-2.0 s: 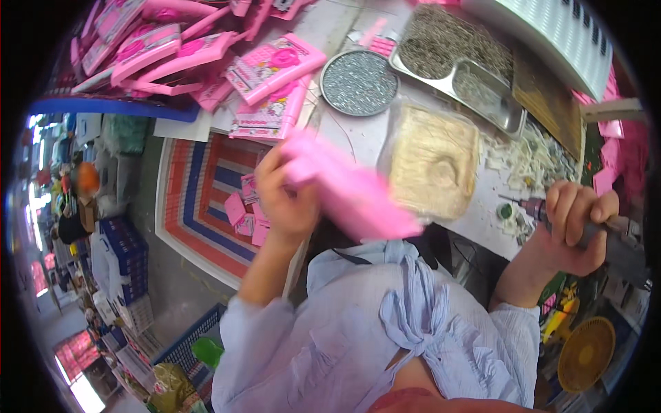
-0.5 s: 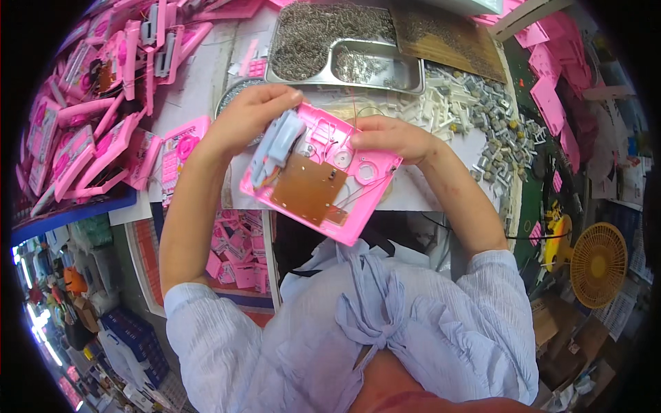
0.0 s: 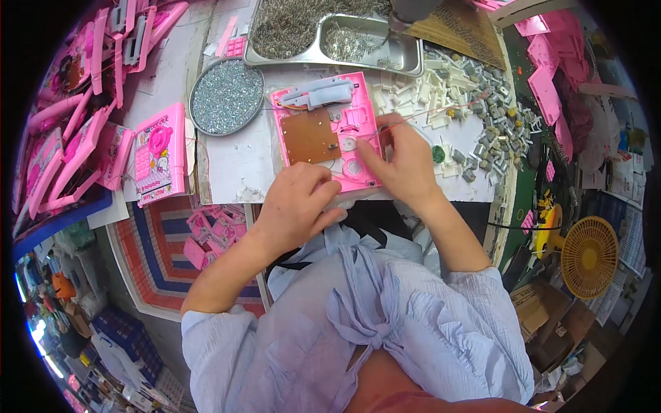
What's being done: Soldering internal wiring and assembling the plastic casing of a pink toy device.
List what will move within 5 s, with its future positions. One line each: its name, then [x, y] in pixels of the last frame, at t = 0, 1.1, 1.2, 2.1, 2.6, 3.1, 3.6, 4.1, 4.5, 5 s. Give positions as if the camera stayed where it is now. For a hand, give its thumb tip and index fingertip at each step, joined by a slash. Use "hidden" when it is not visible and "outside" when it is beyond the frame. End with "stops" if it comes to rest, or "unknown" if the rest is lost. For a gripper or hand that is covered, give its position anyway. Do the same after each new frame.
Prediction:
open pink toy casing with circuit board: [326, 134] [328, 140] [330, 141] [327, 142] [330, 144] [324, 149] [329, 142] [328, 143] [323, 141] [331, 136]
small round black speaker: hidden hidden hidden hidden hidden hidden [396, 138] [352, 171] stops
left hand: [335, 208]/[337, 187] [310, 209]/[310, 201] [301, 205]/[299, 201] [305, 208]/[303, 198] [302, 211]/[305, 202] [300, 215]/[303, 206] [301, 209]/[304, 198] [300, 208]/[306, 195] [298, 210]/[302, 198] [343, 84]/[342, 78]
right hand: [359, 147]/[376, 124] [340, 211]/[329, 179] [335, 211]/[325, 179] [343, 151]/[340, 128] outside unknown

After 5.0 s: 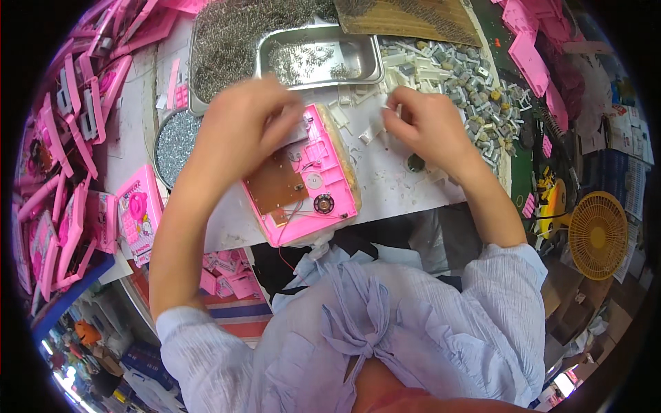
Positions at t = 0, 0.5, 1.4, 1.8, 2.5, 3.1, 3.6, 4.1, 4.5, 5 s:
white plastic latch: [369, 133] [369, 133] [369, 133] [369, 133] [368, 179] [357, 234] [391, 203] [383, 176] [332, 179] [326, 176]
left hand: [294, 114]/[293, 108] [312, 41]/[309, 30] [315, 43]/[301, 50] [291, 47]/[271, 71] [307, 231]/[315, 218] [326, 232]/[337, 226] [326, 156]/[315, 159] [324, 168]/[320, 163] [291, 170]/[287, 169] [295, 171]/[288, 171]
right hand: [387, 116]/[396, 113] [413, 136]/[417, 133] [329, 59]/[328, 47] [366, 69]/[360, 48] [372, 192]/[366, 171] [371, 240]/[351, 225] [400, 213]/[382, 187] [391, 190]/[381, 167] [354, 181]/[342, 168] [353, 178]/[335, 165]

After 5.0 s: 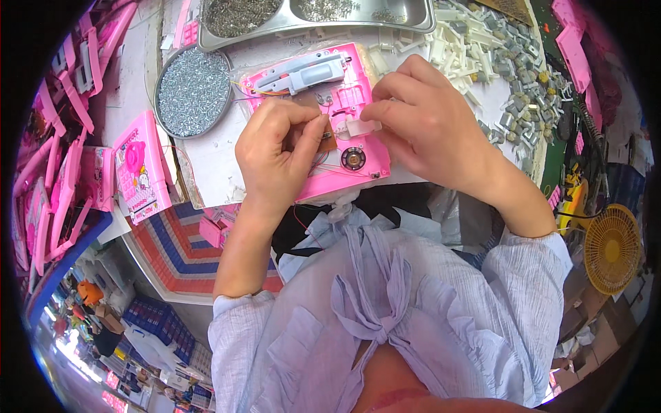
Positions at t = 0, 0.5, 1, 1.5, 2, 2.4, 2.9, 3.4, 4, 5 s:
small gray solenoid with yellow end: hidden hidden hidden [470, 74] [475, 130] [509, 157] [508, 161] [494, 136] [467, 126] [391, 179]
left hand: [321, 117]/[313, 117] [323, 117]/[312, 117] [312, 122]/[306, 123] [340, 123]/[337, 112] [468, 139]/[461, 131] [480, 4]/outside outside outside [411, 177]/[424, 171] [369, 187]/[368, 178]
right hand: [389, 133]/[372, 115] [381, 132]/[365, 117] [414, 134]/[408, 110] [477, 83]/[479, 73] [487, 149]/[488, 127] [510, 180]/[505, 126] [508, 183]/[503, 140] [492, 155]/[496, 124] [469, 138]/[466, 111] [398, 191]/[394, 164]

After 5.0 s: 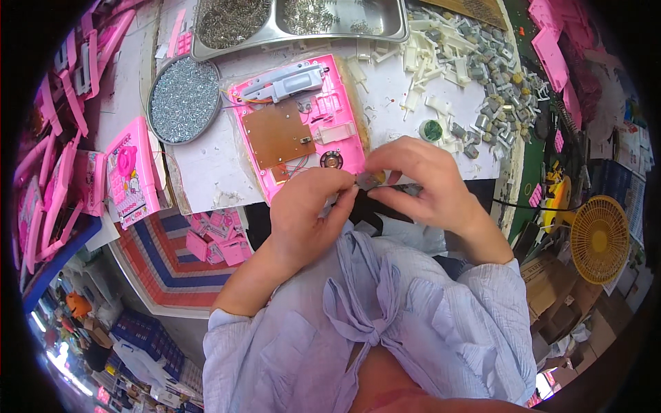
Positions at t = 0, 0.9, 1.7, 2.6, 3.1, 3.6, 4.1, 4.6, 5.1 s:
small gray solenoid with yellow end: [369, 180] [375, 163] [428, 147] [409, 183] [471, 155] [470, 153] [442, 132] [436, 148] [375, 178]
left hand: [348, 189]/[347, 179] [335, 177]/[327, 163] [281, 141]/[279, 136] [385, 190]/[389, 180] outside outside [443, 97]/[449, 89] [363, 197]/[365, 185] [361, 197]/[354, 173]
right hand: [377, 191]/[371, 164] [381, 176]/[378, 149] [428, 158]/[428, 128] [403, 199]/[402, 166] [457, 170]/[475, 137] [458, 168]/[472, 137] [446, 144]/[441, 117] [432, 169]/[425, 129] [380, 197]/[357, 159]

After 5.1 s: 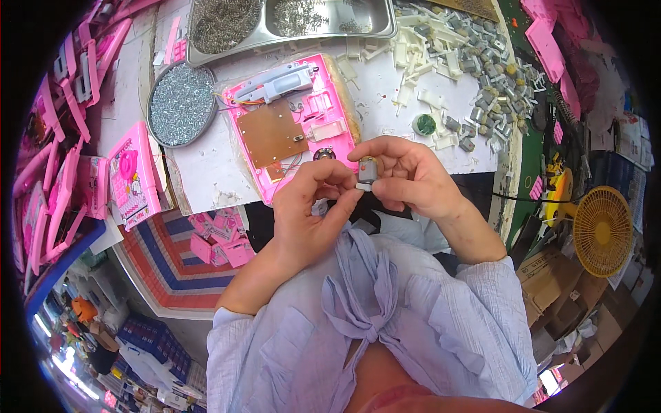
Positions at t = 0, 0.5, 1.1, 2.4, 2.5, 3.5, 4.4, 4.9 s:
small gray solenoid with yellow end: [367, 172] [363, 183] [353, 178] [326, 102] [325, 102] hidden [322, 100] [322, 100]
left hand: [354, 193]/[346, 169] [342, 190]/[336, 181] [326, 182]/[316, 171] [258, 120]/[248, 107] [261, 124]/[251, 113] [225, 144]/[216, 132] [306, 113]/[300, 107] [317, 115]/[311, 109]
right hand: [371, 191]/[349, 155] [371, 194]/[365, 176] [371, 187]/[360, 176] [342, 107]/[335, 91] [343, 107]/[336, 91] [282, 122]/[268, 113] [539, 157]/[539, 146] [582, 169]/[573, 162]

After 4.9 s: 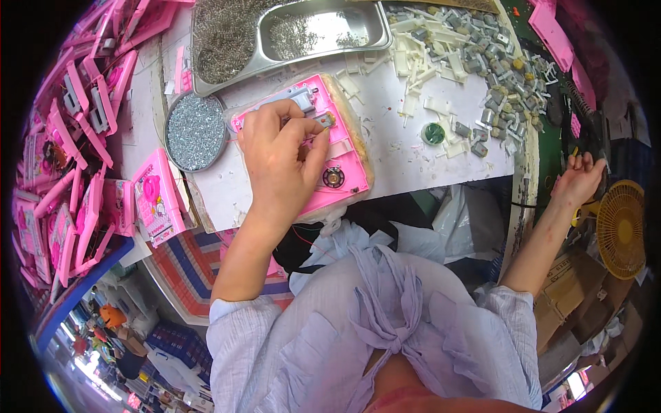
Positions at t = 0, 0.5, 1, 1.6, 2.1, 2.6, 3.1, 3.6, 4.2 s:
black soldering iron: [598, 139] [594, 165] [415, 168] [407, 170] [413, 171] [429, 167] [427, 165] [416, 166] [402, 162]
right hand: [601, 163]/[591, 156] [601, 204]/[595, 174] [408, 182]/[414, 160] [400, 181]/[404, 163] [404, 180]/[409, 165] [421, 180]/[430, 160] [418, 178]/[428, 160] [409, 174]/[416, 157] [395, 171]/[398, 155]

